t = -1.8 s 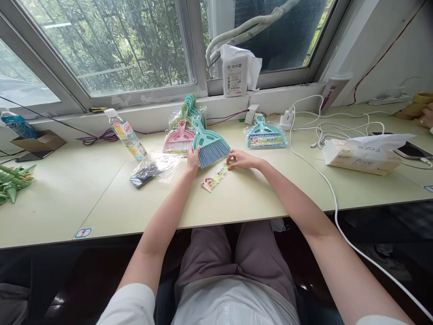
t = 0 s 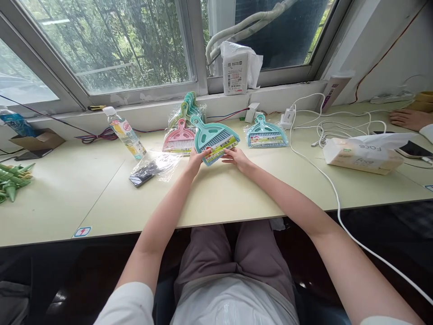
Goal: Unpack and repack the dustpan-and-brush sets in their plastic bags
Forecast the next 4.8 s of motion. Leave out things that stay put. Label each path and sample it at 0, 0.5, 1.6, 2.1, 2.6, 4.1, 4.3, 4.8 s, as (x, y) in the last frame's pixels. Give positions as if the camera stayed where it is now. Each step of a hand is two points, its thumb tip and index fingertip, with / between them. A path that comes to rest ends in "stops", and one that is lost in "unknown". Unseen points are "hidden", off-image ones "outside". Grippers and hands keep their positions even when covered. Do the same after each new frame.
left hand: (212, 149)/(206, 141) (215, 152)/(209, 141) (214, 151)/(210, 142) (215, 152)/(212, 146) (214, 151)/(209, 142) (193, 145)/(190, 143) (189, 155)/(190, 152) (188, 153)/(189, 147)
right hand: (223, 150)/(222, 150) (225, 147)/(225, 149) (224, 149)/(225, 149) (225, 148)/(226, 149) (228, 146)/(227, 148) stops

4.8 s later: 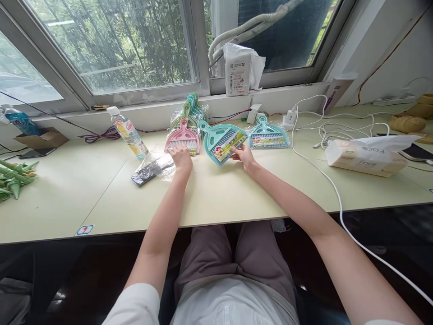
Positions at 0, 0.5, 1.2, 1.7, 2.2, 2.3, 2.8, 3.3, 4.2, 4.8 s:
teal dustpan-and-brush set: (223, 142) (222, 142) (231, 137) (227, 140) (219, 148) (217, 150) (221, 146) (223, 146) (219, 141) (222, 141)
clear plastic bag: (158, 160) (165, 144) (187, 145) (187, 147) (180, 142) (180, 142) (184, 139) (195, 136) (208, 127) (216, 128)
left hand: (190, 154)/(191, 147) (186, 152)/(193, 146) (204, 159)/(214, 155) (205, 155)/(198, 145) (183, 152)/(187, 145) (181, 151)/(186, 144) (183, 148)/(188, 141) (198, 150)/(206, 145) (203, 141)/(202, 136) (212, 145)/(212, 142)

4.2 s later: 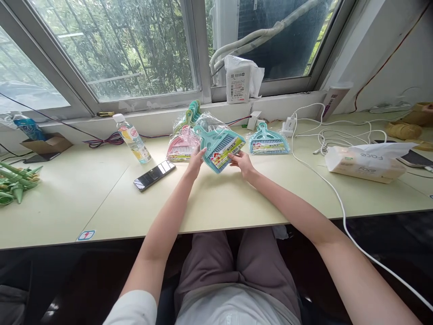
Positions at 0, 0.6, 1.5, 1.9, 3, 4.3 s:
clear plastic bag: (210, 134) (218, 135) stops
left hand: (205, 147)/(204, 142) (213, 151)/(213, 148) (224, 159)/(223, 153) (224, 156)/(215, 148) (225, 156)/(207, 145) (220, 154)/(206, 141)
right hand: (226, 154)/(230, 153) (231, 153)/(237, 147) (232, 151)/(240, 144) (231, 152)/(239, 145) (232, 151)/(238, 147) (239, 144)/(240, 143)

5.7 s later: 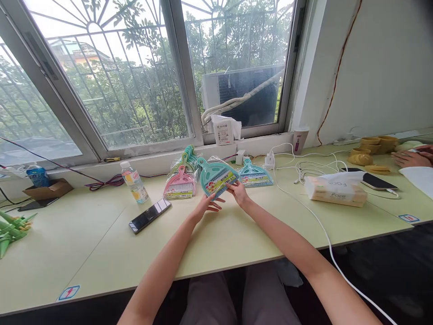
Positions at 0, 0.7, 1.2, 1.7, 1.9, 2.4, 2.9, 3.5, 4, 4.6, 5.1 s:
teal dustpan-and-brush set: (216, 178) (215, 176) (214, 179) (216, 179) (216, 179) (215, 179) (215, 181) (211, 180) (209, 180) (213, 188) (214, 185)
yellow printed label card: (221, 184) (220, 182) (219, 184) (222, 185) (222, 186) (221, 186) (221, 187) (215, 187) (213, 186) (217, 193) (217, 193)
clear plastic bag: (216, 174) (215, 174) (214, 177) (216, 178) (216, 178) (215, 179) (215, 181) (212, 181) (210, 181) (213, 188) (214, 185)
left hand: (216, 192)/(218, 190) (213, 191)/(217, 186) (213, 191)/(213, 185) (213, 192)/(213, 186) (214, 192)/(215, 186) (213, 192)/(210, 184) (214, 195)/(211, 185) (206, 193)/(203, 183) (201, 192)/(201, 187) (205, 197)/(209, 193) (211, 199)/(213, 194)

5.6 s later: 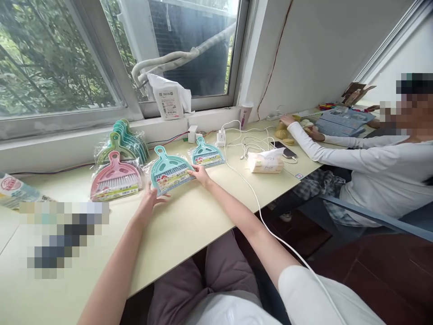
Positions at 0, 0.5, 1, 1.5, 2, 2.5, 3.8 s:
teal dustpan-and-brush set: (170, 172) (166, 171) (173, 169) (198, 169) (216, 157) (206, 153) (210, 147)
yellow printed label card: (175, 180) (171, 179) (176, 177) (201, 176) (218, 164) (208, 159) (211, 153)
clear plastic bag: (170, 172) (166, 171) (173, 169) (198, 169) (216, 157) (206, 153) (210, 147)
left hand: (164, 185)/(161, 178) (160, 186)/(156, 184) (163, 185)/(157, 186) (189, 185)/(189, 188) (206, 171)/(204, 166) (199, 162)/(189, 153) (180, 182)/(183, 176)
right hand: (186, 170)/(186, 164) (183, 171)/(182, 164) (186, 178)/(187, 168) (210, 177)/(210, 173) (228, 163)/(229, 160) (220, 157)/(222, 151) (186, 187)/(183, 179)

